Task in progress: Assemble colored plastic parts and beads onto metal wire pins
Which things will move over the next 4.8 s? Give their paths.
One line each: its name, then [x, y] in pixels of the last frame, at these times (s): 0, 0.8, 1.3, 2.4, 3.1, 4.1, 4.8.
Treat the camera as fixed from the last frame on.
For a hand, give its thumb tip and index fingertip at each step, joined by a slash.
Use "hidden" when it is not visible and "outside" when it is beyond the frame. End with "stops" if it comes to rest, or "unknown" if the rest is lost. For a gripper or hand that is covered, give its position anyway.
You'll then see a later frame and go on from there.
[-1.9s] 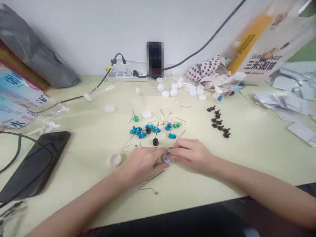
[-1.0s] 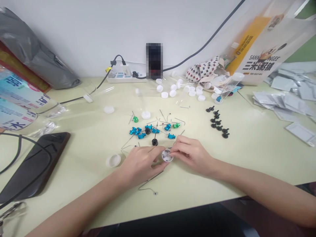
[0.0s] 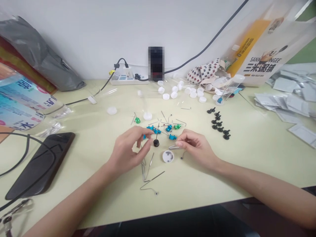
black plastic part with wire pin: [156, 143] [156, 140] [158, 142] [157, 142] [153, 139] [155, 137] [154, 136]
thin metal hex key: [176, 142] [176, 142] [177, 142] [177, 141] [177, 141] [175, 140] [165, 139]
left hand: [147, 141]/[152, 137] [157, 145]/[159, 140] [162, 148]/[162, 142] [164, 147]/[163, 145] [160, 145]/[161, 140] [161, 143]/[161, 134] [161, 142]/[160, 137]
right hand: [178, 143]/[179, 146] [179, 141]/[180, 144] [179, 140]/[180, 143] [179, 139]/[181, 143] [180, 139]/[181, 143] [178, 138]/[179, 141] [171, 139]/[171, 142]

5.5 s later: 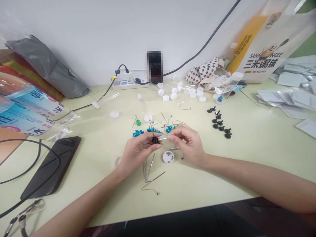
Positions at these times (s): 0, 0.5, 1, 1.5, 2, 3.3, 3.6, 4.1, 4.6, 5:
left hand: [161, 146]/[162, 137] [161, 146]/[161, 139] [162, 147]/[161, 140] [162, 148]/[161, 142] [161, 148]/[161, 140] [161, 149]/[160, 146] [160, 149]/[162, 144] [160, 149]/[162, 146] [161, 147]/[164, 145] [157, 141]/[159, 142]
right hand: [171, 138]/[171, 141] [171, 138]/[171, 141] [170, 139]/[170, 142] [170, 141]/[171, 143] [169, 141]/[171, 144] [169, 145]/[171, 149] [168, 146]/[172, 150] [168, 145]/[171, 149] [166, 146]/[167, 148] [171, 148]/[165, 139]

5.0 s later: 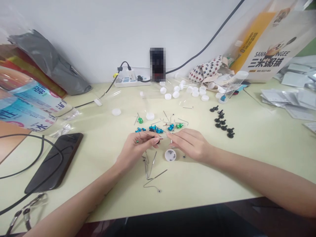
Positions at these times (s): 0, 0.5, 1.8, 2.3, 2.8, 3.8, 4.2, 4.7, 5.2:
black plastic part with wire pin: [155, 140] [154, 142] [153, 143] [156, 144] [157, 144] [156, 144] [156, 145] [155, 146] [153, 141]
thin metal hex key: [166, 138] [167, 142] [166, 142] [167, 145] [167, 145] [166, 145] [167, 146] [166, 145] [164, 140]
left hand: [160, 139]/[161, 140] [162, 145]/[164, 144] [161, 144]/[162, 145] [164, 147]/[164, 146] [163, 147]/[164, 146] [164, 147]/[164, 146] [164, 148]/[164, 148] [163, 148]/[165, 149] [160, 142]/[159, 144]
right hand: [173, 146]/[168, 137] [175, 146]/[175, 144] [174, 152]/[175, 146] [176, 150]/[177, 148] [176, 145]/[175, 146] [176, 145]/[175, 146] [176, 145]/[175, 146] [172, 150]/[172, 145] [177, 144]/[169, 139]

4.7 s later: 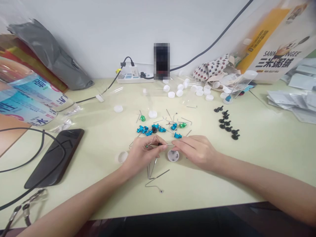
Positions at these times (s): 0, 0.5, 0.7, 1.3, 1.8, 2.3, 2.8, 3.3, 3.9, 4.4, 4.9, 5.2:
left hand: [166, 147]/[168, 148] [164, 141]/[163, 143] [165, 142]/[163, 144] [167, 146]/[163, 143] [167, 145]/[164, 143] [165, 144]/[163, 143] [165, 144]/[164, 142] [164, 145]/[164, 142] [166, 144]/[164, 146] [168, 147]/[166, 145] [167, 148]/[166, 146] [167, 148]/[167, 148]
right hand: [176, 150]/[175, 144] [181, 144]/[173, 138] [181, 145]/[173, 141] [181, 145]/[175, 140] [181, 145]/[174, 140] [180, 145]/[174, 140] [180, 144]/[174, 140] [179, 146]/[174, 144] [180, 144]/[173, 140] [179, 151]/[178, 148] [180, 148]/[175, 146] [182, 148]/[175, 147]

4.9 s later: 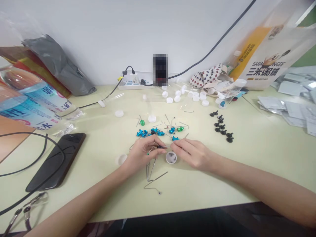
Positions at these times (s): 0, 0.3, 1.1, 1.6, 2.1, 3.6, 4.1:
right hand: [178, 151]/[173, 148] [179, 150]/[173, 150] [175, 147]/[171, 148] [174, 147]/[170, 148] [174, 148]/[170, 135] [176, 152]/[171, 148] [176, 151]/[170, 148]

